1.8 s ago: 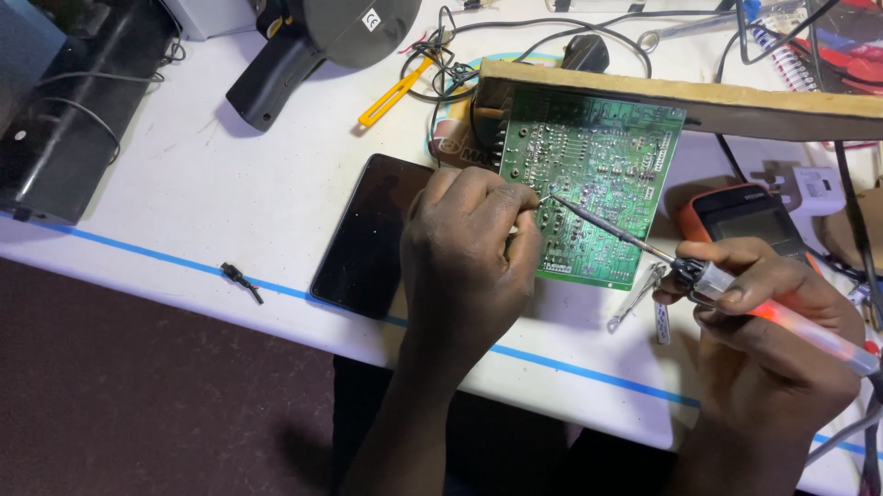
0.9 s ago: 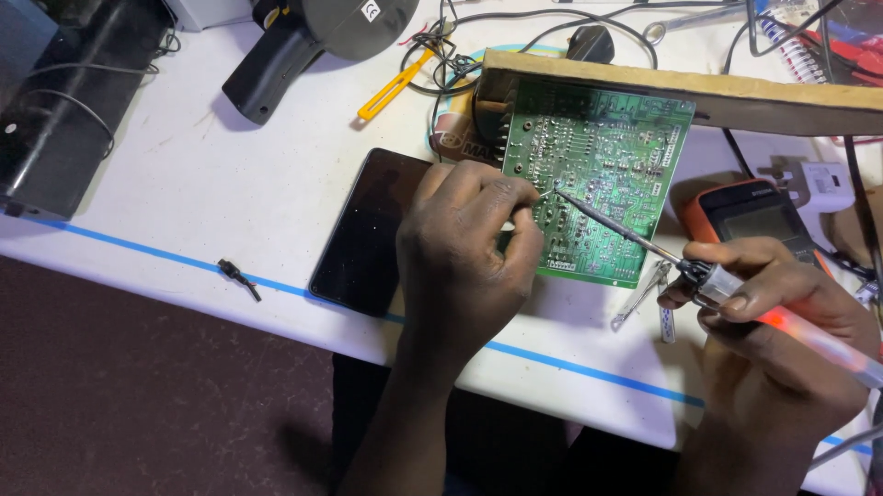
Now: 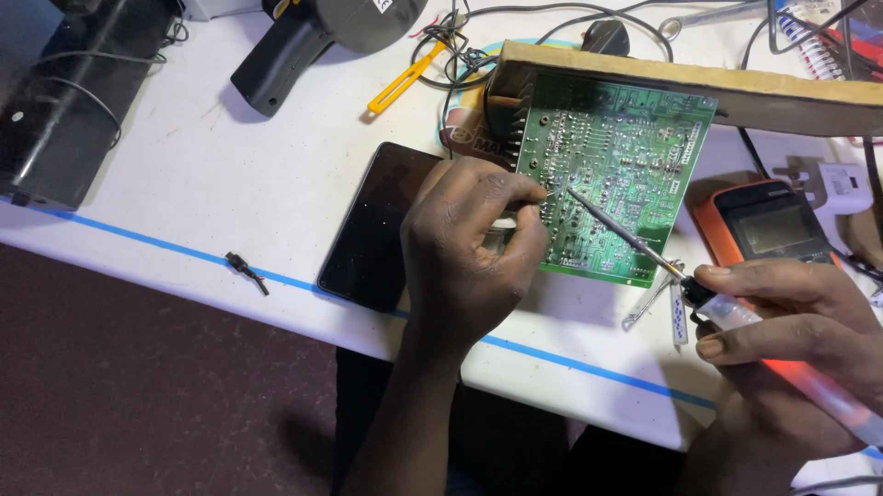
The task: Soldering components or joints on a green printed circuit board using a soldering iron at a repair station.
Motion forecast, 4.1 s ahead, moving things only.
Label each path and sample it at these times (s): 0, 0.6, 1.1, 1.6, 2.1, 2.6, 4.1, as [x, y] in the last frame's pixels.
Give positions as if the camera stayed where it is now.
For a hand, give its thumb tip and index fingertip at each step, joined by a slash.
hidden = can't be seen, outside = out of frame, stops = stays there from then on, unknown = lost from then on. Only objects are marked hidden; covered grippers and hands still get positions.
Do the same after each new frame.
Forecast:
soldering iron with translucent red-lit handle: [738, 320] [738, 320] [742, 320] [753, 313] [748, 298] [752, 291] [755, 304]
right hand: [727, 339]/[714, 348] [750, 327]/[720, 310] [742, 342]/[726, 340] [736, 345]/[744, 335] [736, 330]/[748, 320] [735, 322]/[761, 310] [749, 331]/[754, 324]

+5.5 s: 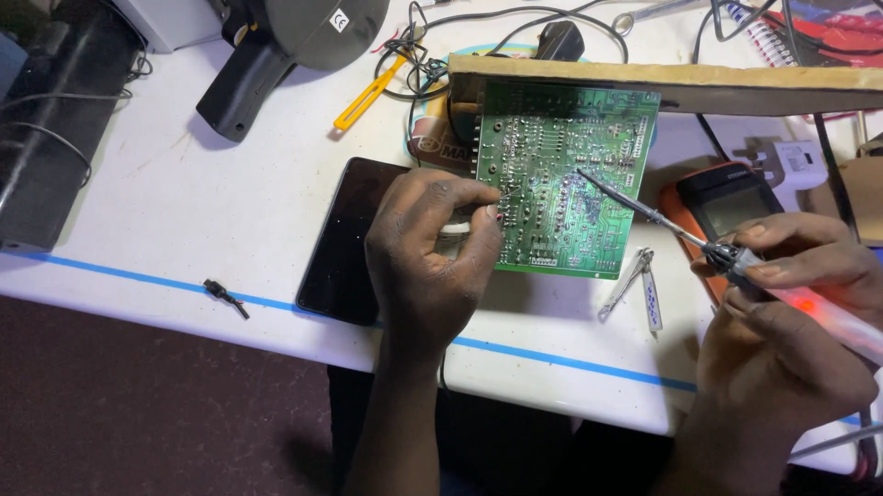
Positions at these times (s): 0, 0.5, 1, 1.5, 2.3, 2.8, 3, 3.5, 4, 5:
soldering iron with translucent red-lit handle: [759, 273] [743, 294] [733, 298] [728, 301] [777, 258] [761, 265] [750, 273] [720, 298] [721, 303] [724, 305]
right hand: [746, 308]/[765, 281] [705, 306]/[733, 308] [701, 306]/[721, 321] [707, 303]/[712, 332] [744, 276]/[774, 254] [733, 284]/[753, 261] [710, 279]/[738, 281] [686, 294]/[679, 316] [688, 304]/[680, 315] [697, 301]/[685, 316]

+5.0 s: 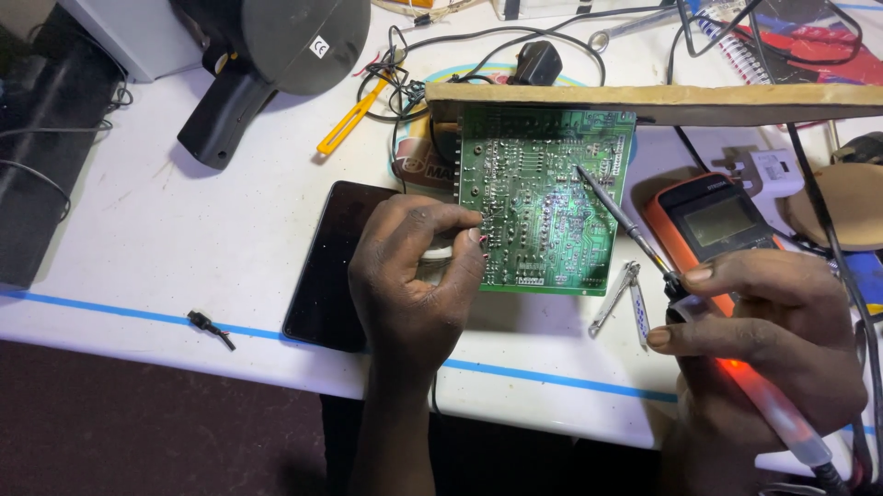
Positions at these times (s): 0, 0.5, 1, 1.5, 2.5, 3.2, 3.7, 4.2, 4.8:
soldering iron with translucent red-lit handle: [700, 317] [694, 317] [689, 326] [693, 319] [698, 308] [747, 272] [729, 279] stops
white cable with thin red and black wire ends: [439, 254] [438, 253] [441, 257] [439, 255] [435, 252] [432, 253] [405, 248] [410, 251] [412, 250]
left hand: [463, 232]/[475, 222] [463, 232]/[476, 226] [468, 235]/[479, 227] [468, 235]/[479, 227] [461, 233]/[473, 223] [462, 237]/[465, 225] [434, 225]/[437, 227] [436, 231]/[440, 234] [438, 233]/[442, 236]
right hand: [673, 313]/[663, 329] [663, 319]/[658, 333] [659, 323]/[643, 349] [680, 322]/[660, 345] [668, 310]/[668, 333] [727, 296]/[755, 264] [714, 313]/[726, 279] stops

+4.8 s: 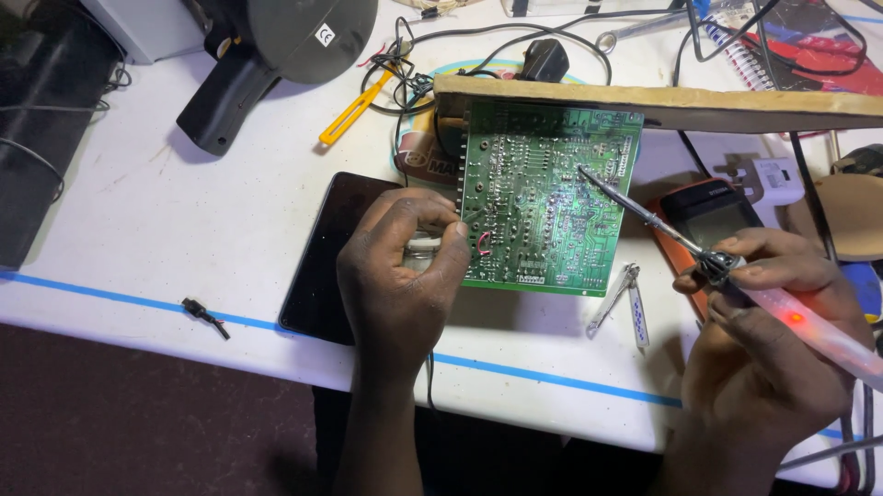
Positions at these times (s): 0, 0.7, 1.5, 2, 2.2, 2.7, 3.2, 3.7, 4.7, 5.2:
soldering iron with translucent red-lit handle: [746, 282] [748, 281] [697, 312] [708, 313] [713, 312] [738, 308] [719, 301] [730, 306] stops
right hand: [734, 319]/[742, 279] [733, 316]/[745, 275] [664, 307]/[666, 323] [674, 310]/[681, 321] [678, 309]/[685, 329] [703, 303]/[718, 329] [673, 295]/[699, 315] [682, 295]/[710, 321] stops

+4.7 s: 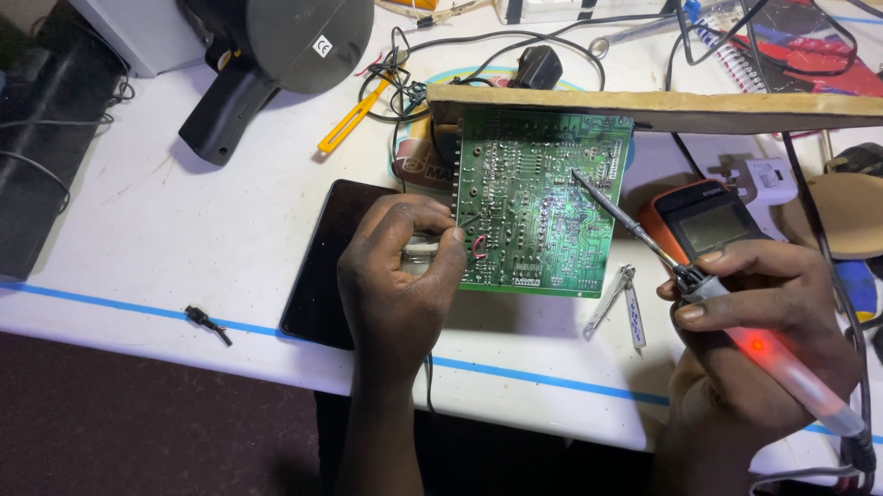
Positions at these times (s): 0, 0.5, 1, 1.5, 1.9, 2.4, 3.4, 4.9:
soldering iron with translucent red-lit handle: [715, 300] [717, 299] [718, 299] [714, 298] [731, 298] [759, 286] [726, 299] [702, 320]
left hand: [449, 231]/[454, 235] [449, 231]/[454, 234] [449, 234]/[453, 232] [449, 234]/[453, 233] [453, 233]/[457, 233] [547, 188]/[548, 206] [567, 169]/[561, 190] [578, 170]/[567, 199]
right hand: [672, 295]/[699, 316] [670, 292]/[700, 316] [673, 293]/[703, 318] [674, 292]/[699, 315] [685, 297]/[715, 318] [731, 311]/[753, 301] [690, 299]/[709, 325] [697, 317]/[664, 345]

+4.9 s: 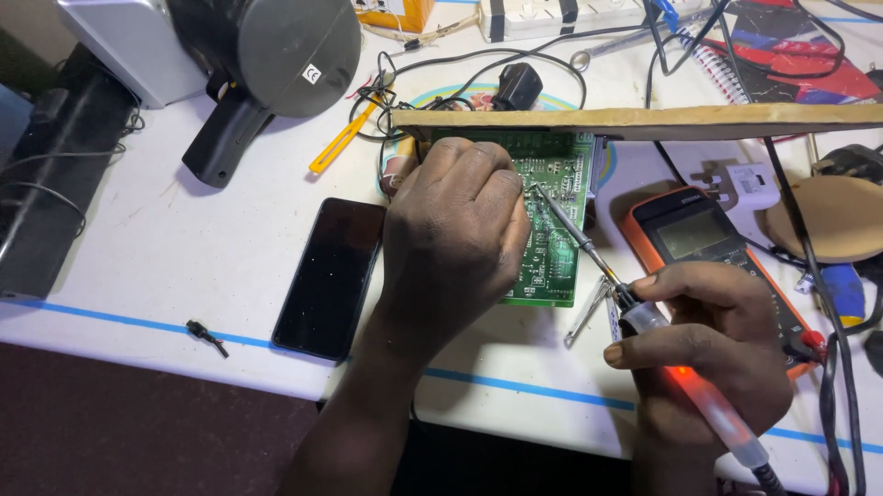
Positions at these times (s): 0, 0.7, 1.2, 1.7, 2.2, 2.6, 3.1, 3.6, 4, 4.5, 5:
soldering iron with translucent red-lit handle: [648, 325] [645, 324] [635, 332] [645, 326] [650, 321] [691, 303] [678, 295] [651, 294] [683, 279] [681, 298] [660, 318]
white cable with thin red and black wire ends: hidden hidden hidden hidden hidden [412, 204] [406, 245] stops
left hand: [513, 184]/[506, 212] [513, 183]/[502, 213] [512, 182]/[506, 211] [515, 184]/[508, 211] [509, 185]/[510, 199] [431, 174]/[441, 184] [426, 219]/[431, 229] [414, 222]/[418, 227] [421, 222]/[424, 230] stops
right hand: [643, 322]/[613, 350] [631, 325]/[612, 348] [624, 352]/[596, 369] [643, 355]/[619, 370] [655, 343]/[619, 356] [694, 303]/[679, 346] [663, 330]/[685, 321] [630, 323]/[645, 300] [697, 314]/[695, 265] [661, 313]/[665, 320] [631, 317]/[631, 335]

